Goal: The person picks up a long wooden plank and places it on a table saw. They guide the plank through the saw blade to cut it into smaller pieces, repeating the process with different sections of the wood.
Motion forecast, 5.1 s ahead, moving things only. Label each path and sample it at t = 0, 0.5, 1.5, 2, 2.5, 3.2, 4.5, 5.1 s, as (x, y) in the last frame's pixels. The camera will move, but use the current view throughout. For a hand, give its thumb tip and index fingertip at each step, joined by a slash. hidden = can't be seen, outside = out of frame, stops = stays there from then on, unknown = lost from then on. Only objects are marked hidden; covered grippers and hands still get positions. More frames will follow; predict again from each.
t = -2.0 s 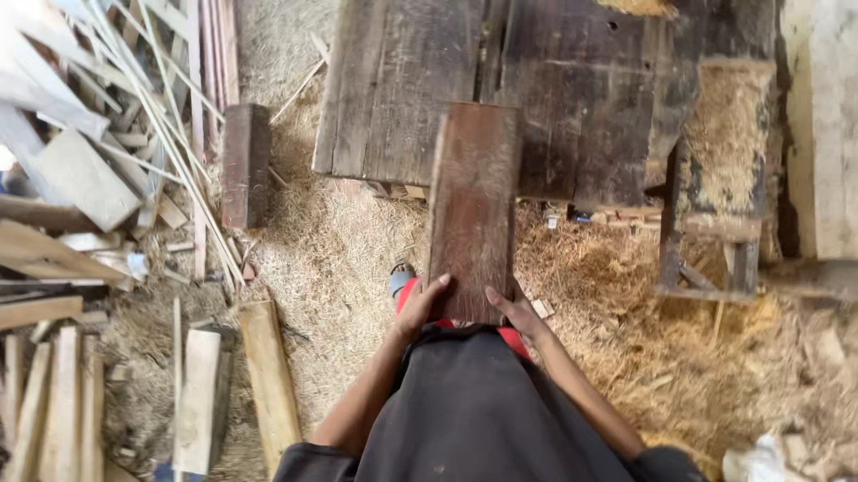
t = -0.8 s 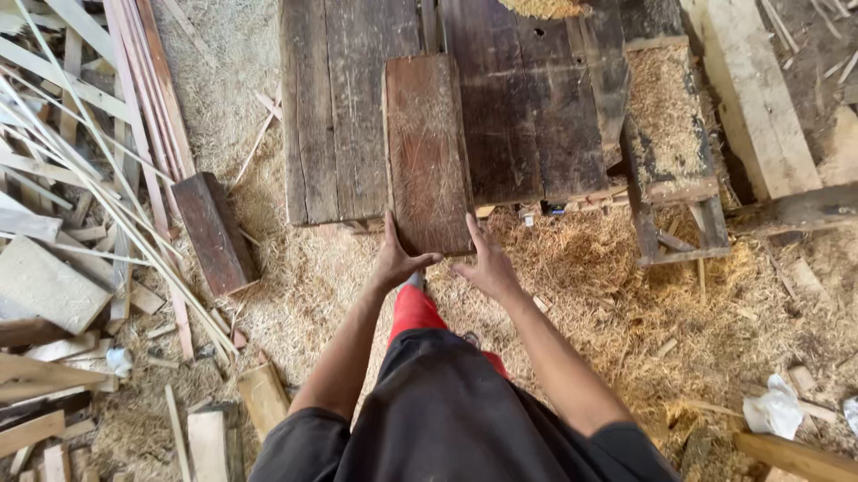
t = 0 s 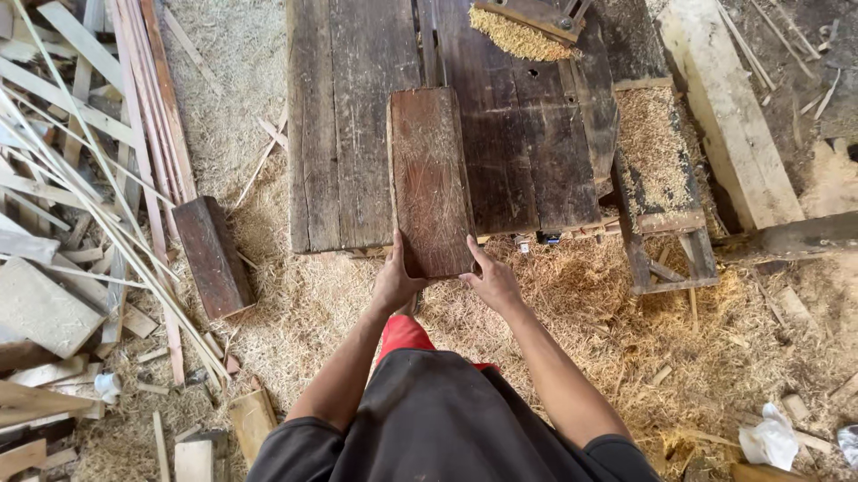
wide reddish-brown wooden plank: (432, 181) (429, 174) (427, 165) (428, 169) (431, 147) (424, 145) (423, 121) (423, 109)
left hand: (429, 285)/(390, 231) (436, 280)/(415, 215) (428, 262)/(436, 200) (431, 264)/(428, 192) (428, 256)/(430, 184) (419, 246)/(427, 187) (421, 226)/(426, 160) (419, 214)/(424, 149)
right hand: (461, 278)/(469, 237) (462, 270)/(467, 228) (480, 259)/(489, 223) (525, 388)/(531, 379) (511, 378)/(521, 377) (468, 240)/(463, 206) (466, 216)/(463, 182) (499, 266)/(510, 245)

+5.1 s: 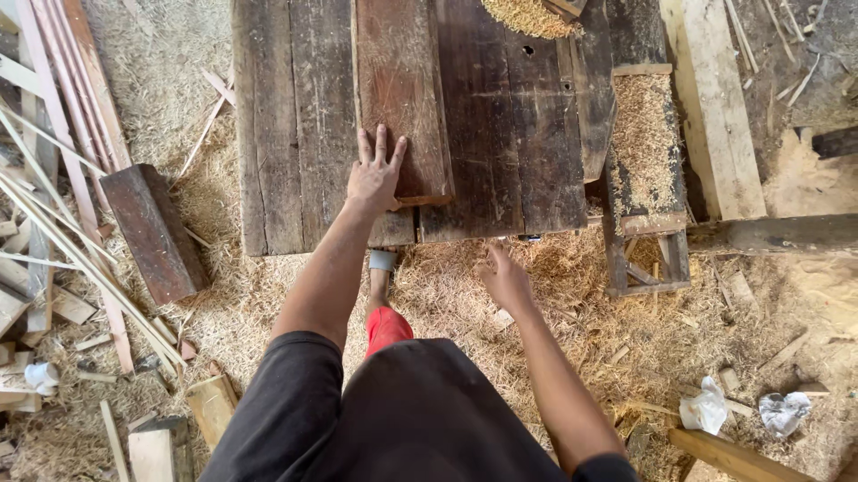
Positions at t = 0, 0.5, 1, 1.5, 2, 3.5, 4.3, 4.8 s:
wide reddish-brown wooden plank: (399, 88) (399, 89) (401, 116) (402, 132) (397, 78) (396, 63) (395, 57) (396, 49)
left hand: (392, 210)/(400, 136) (381, 186)/(401, 123) (382, 220)/(402, 168) (380, 227)/(401, 184) (374, 175)/(400, 133) (414, 177)/(413, 110) (404, 156)/(410, 89) (408, 147)/(410, 77)
right hand: (477, 269)/(490, 244) (482, 365)/(493, 356) (458, 308)/(472, 289) (449, 238)/(449, 203) (444, 194)/(446, 157) (441, 178)/(450, 139) (511, 245)/(534, 214) (509, 244)/(535, 215)

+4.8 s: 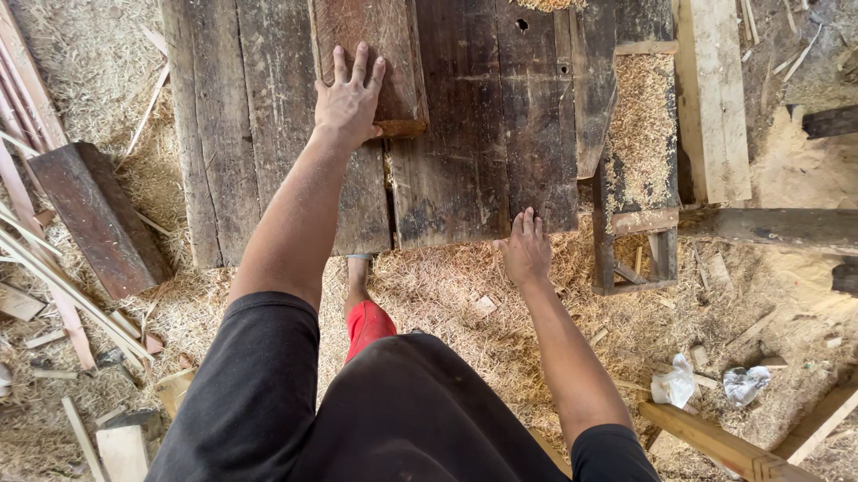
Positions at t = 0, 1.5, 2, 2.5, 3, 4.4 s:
wide reddish-brown wooden plank: (365, 19) (363, 6) outside outside outside (395, 218)
left hand: (382, 137)/(383, 53) (378, 104)/(380, 13) (378, 92)/outside (377, 77)/outside (379, 59)/outside (457, 359)/(461, 306)
right hand: (494, 241)/(522, 210) (498, 244)/(524, 213) (497, 245)/(525, 215) (500, 247)/(527, 216) (500, 249)/(529, 217) (507, 276)/(480, 265)

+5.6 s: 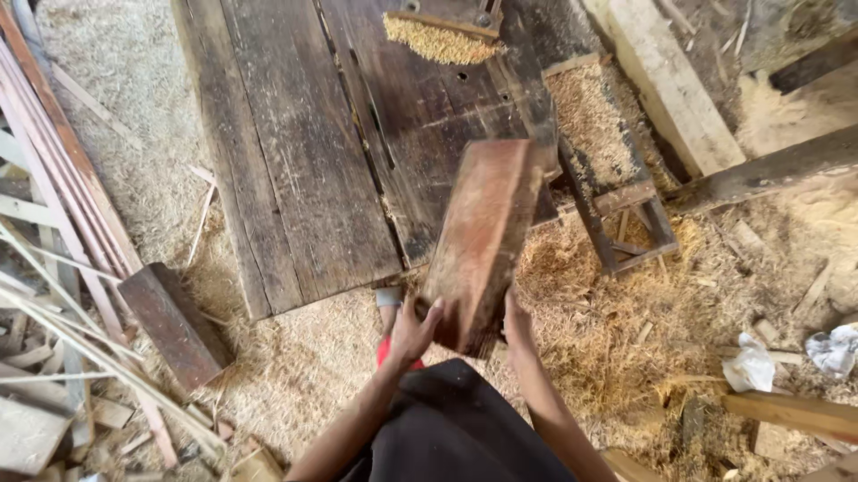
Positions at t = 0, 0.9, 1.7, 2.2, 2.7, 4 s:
wide reddish-brown wooden plank: (480, 244) (401, 267) (381, 226) (380, 225) (383, 228) (380, 208)
left hand: (437, 305)/(421, 301) (373, 334)/(390, 323) (371, 279)/(353, 282) (372, 284)/(358, 283) (372, 290)/(365, 282) (405, 310)/(397, 250)
right hand: (513, 291)/(505, 297) (448, 370)/(464, 315) (437, 316)/(439, 268) (441, 317)/(441, 268) (439, 320)/(442, 272) (437, 297)/(438, 249)

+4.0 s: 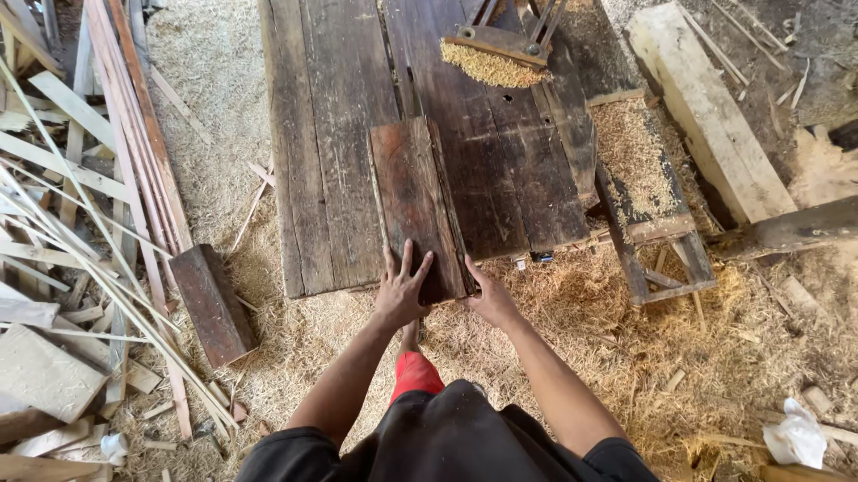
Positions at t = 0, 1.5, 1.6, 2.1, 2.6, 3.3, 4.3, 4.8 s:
wide reddish-brown wooden plank: (418, 210) (411, 174) (411, 175) (406, 167) (403, 152) (404, 148) (404, 150) (415, 208)
left hand: (430, 311)/(430, 251) (424, 279)/(421, 216) (429, 275)/(422, 212) (427, 268)/(421, 201) (426, 256)/(418, 192) (418, 243)/(415, 184) (421, 250)/(415, 190) (428, 311)/(425, 255)
right hand: (462, 302)/(469, 256) (490, 369)/(497, 351) (497, 385)/(500, 366) (469, 289)/(478, 271) (481, 322)/(489, 303) (457, 269)/(468, 241) (451, 239)/(469, 216) (459, 299)/(471, 274)

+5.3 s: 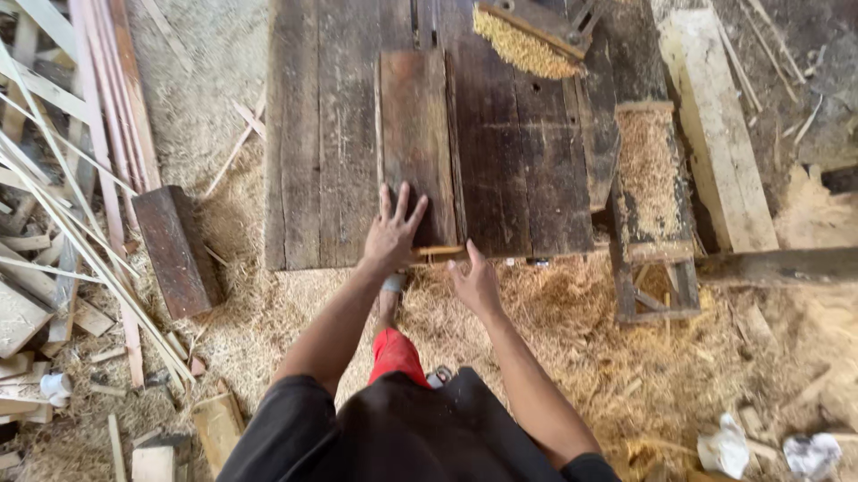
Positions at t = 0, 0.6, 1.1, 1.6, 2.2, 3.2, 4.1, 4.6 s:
wide reddish-brown wooden plank: (420, 150) (416, 102) (414, 92) (416, 97) (416, 85) (415, 70) (416, 84) (420, 172)
left hand: (421, 263)/(422, 200) (411, 209)/(423, 143) (413, 196)/(422, 131) (416, 189)/(422, 127) (408, 174)/(418, 111) (416, 162)/(420, 91) (421, 181)/(421, 121) (418, 274)/(425, 222)
right hand: (448, 262)/(470, 239) (483, 361)/(492, 345) (478, 368)/(487, 351) (482, 381)/(490, 371) (482, 391)/(494, 383) (479, 384)/(491, 378) (471, 379)/(481, 371) (458, 386)/(466, 376)

